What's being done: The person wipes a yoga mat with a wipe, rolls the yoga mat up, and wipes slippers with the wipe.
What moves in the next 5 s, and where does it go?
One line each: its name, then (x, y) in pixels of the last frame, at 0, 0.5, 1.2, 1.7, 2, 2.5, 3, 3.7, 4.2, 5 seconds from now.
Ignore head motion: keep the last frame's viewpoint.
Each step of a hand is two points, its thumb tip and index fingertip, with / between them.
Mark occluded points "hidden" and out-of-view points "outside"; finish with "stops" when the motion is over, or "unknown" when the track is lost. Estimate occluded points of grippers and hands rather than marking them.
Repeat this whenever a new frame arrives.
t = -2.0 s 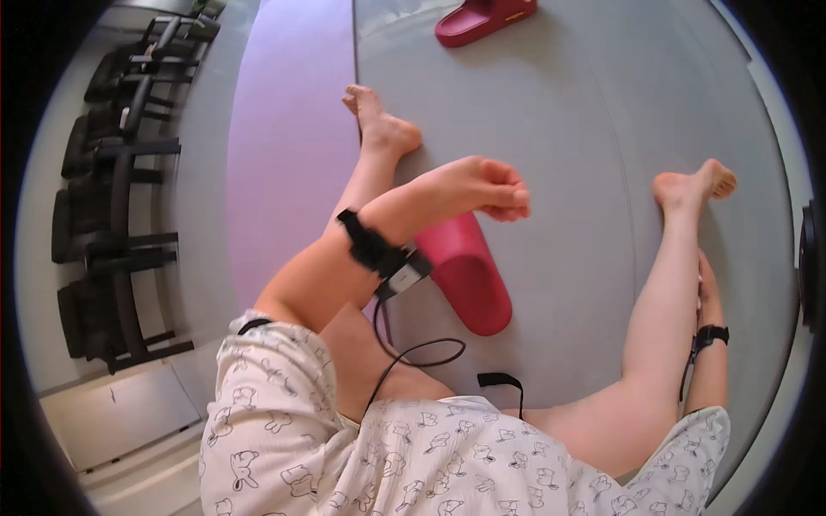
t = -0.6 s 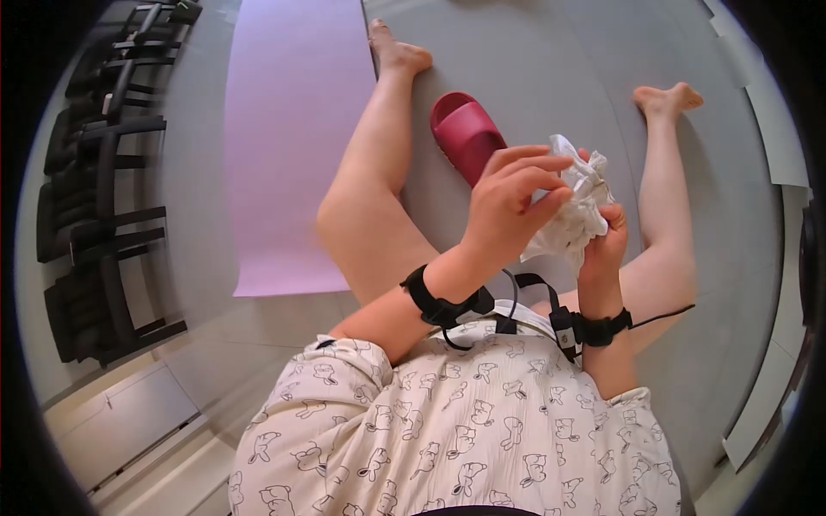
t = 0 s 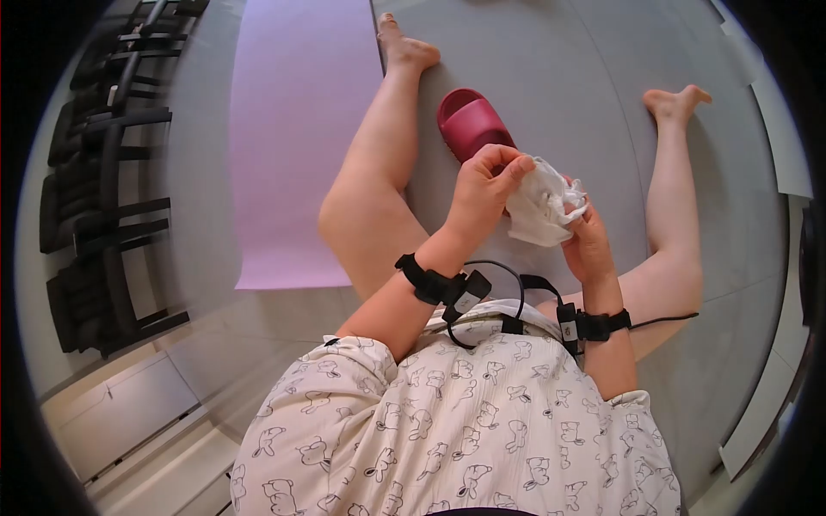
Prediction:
white wipe: (545, 203) (552, 194) (563, 186) (573, 186) (640, 140) (598, 167) (593, 162) (605, 153) (558, 240) (542, 259)
red slipper: outside outside outside outside outside outside outside outside (557, 225) (546, 236)
left hand: (531, 163)/(531, 165) (543, 186)/(548, 171) (538, 171)/(533, 142) (557, 162)/(562, 142) (484, 23)/(478, 6) (481, 3)/outside (464, 6)/(457, 1) outside/(495, 1) (556, 269)/(559, 255) (540, 277)/(547, 267)
right hand: (572, 203)/(563, 177) (581, 186)/(575, 170) (577, 191)/(589, 178) (594, 181)/(574, 168) (656, 136)/(644, 129) (609, 159)/(602, 159) (605, 154)/(596, 151) (615, 153)/(611, 146) (572, 249)/(569, 228) (555, 271)/(541, 241)

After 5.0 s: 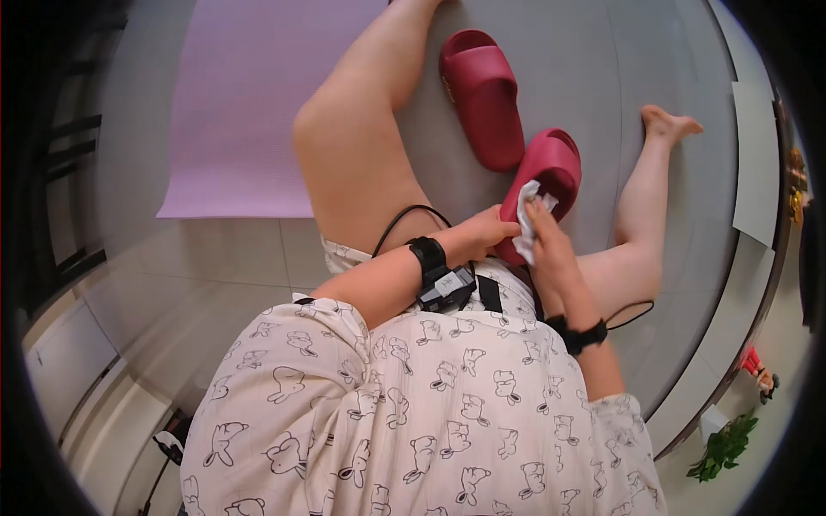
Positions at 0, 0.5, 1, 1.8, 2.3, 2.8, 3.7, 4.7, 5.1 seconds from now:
white wipe: (528, 214) (566, 184) (599, 157) (592, 155) (535, 212) (539, 216) (584, 205) (634, 193) (588, 179)
red slipper: (543, 191) (551, 191) (572, 206) (567, 208) (574, 194) (575, 189) (573, 197) (577, 189) (578, 188)
left hand: (523, 232)/(529, 223) (533, 224)/(534, 210) (555, 244)/(543, 221) (550, 209)/(549, 213) (519, 176)/(540, 199) (531, 182)/(536, 202) (556, 205)/(555, 184) (565, 180)/(552, 167) (574, 186)/(553, 167)
right hand: (540, 229)/(531, 195) (554, 173)/(551, 160) (574, 181)/(573, 179) (573, 182)/(569, 181) (544, 223)/(540, 201) (538, 229)/(547, 210) (583, 209)/(593, 197) (628, 198)/(638, 183) (586, 182)/(587, 172)

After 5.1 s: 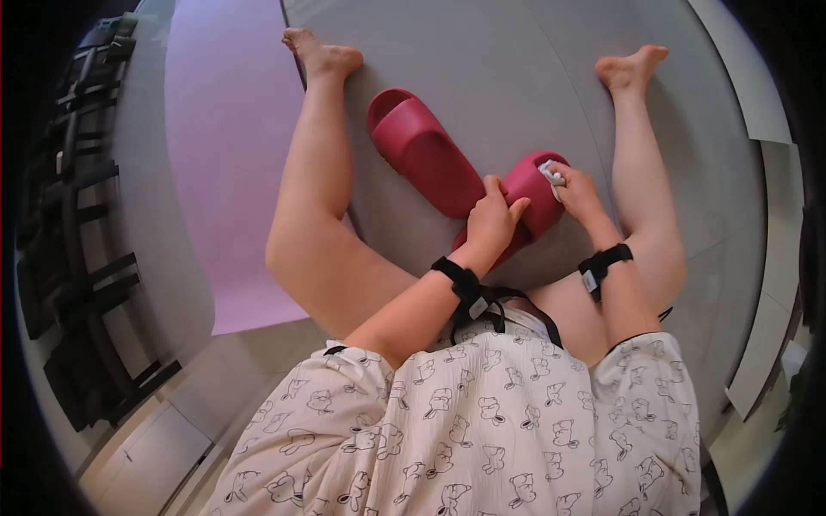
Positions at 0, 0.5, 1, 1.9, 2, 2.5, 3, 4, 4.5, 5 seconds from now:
white wipe: (552, 175) (568, 168) (548, 195) (564, 180) (559, 181) (551, 208) (523, 220) (468, 201) (416, 244) (501, 175)
red slipper: (523, 206) (524, 209) (523, 209) (505, 216) (496, 231) (472, 245) (480, 259) (479, 230) (478, 225) (467, 221)
left hand: (529, 198)/(501, 188) (531, 197)/(508, 182) (524, 193)/(499, 178) (507, 162)/(556, 173) (489, 167)/(554, 177) (524, 285)/(534, 277) (553, 293)/(559, 278) (530, 245)/(531, 241) (514, 237)/(521, 221) (522, 235)/(528, 222)
right hand: (552, 179)/(549, 169) (570, 183)/(563, 174) (555, 197)/(558, 182) (565, 184)/(573, 163) (548, 192)/(557, 169) (553, 205)/(557, 190) (538, 216)/(539, 197) (478, 203)/(479, 188) (433, 230)/(430, 216) (500, 183)/(501, 174)

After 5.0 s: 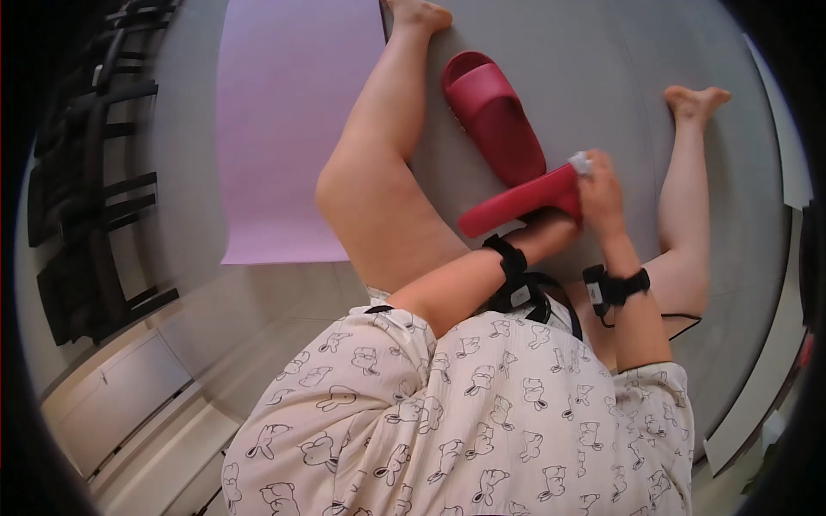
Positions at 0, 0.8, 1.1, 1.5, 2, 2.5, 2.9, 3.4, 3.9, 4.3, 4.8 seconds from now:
white wipe: (581, 164) (614, 213) (619, 235) (641, 231) (608, 153) (592, 177) (601, 164) (579, 154) (589, 146) (612, 153) (613, 154)
red slipper: (530, 201) (546, 224) (548, 199) (570, 184) (556, 196) stops
left hand: (579, 228)/(587, 217) (564, 222)/(570, 206) (559, 220)/(567, 201) (493, 192)/(506, 186) (505, 206)/(514, 202) (509, 208)/(517, 201) (510, 200)/(519, 197) (510, 199)/(518, 197) (508, 201)/(511, 195) stops
right hand: (579, 171)/(581, 163) (610, 208)/(613, 205) (620, 187)/(606, 199) (649, 185)/(633, 180) (613, 172)/(615, 158) (585, 190)/(582, 177) (603, 167)/(604, 159) (589, 154)/(587, 151) (587, 147)/(587, 148) (610, 152)/(610, 152) (612, 151)/(612, 153)

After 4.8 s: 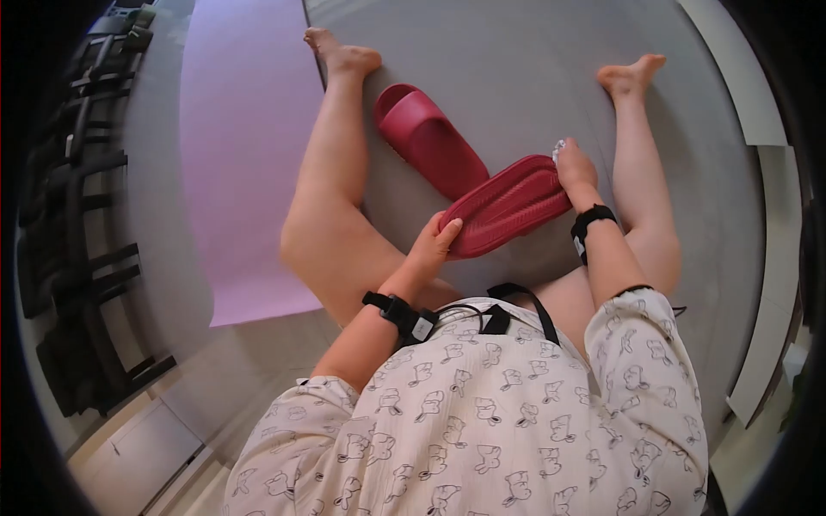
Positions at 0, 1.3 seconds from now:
white wipe: (559, 150) (491, 176)
left hand: (457, 218)/(461, 215) (440, 196)/(479, 194)
right hand: (557, 147)/(558, 150) (489, 179)/(497, 174)

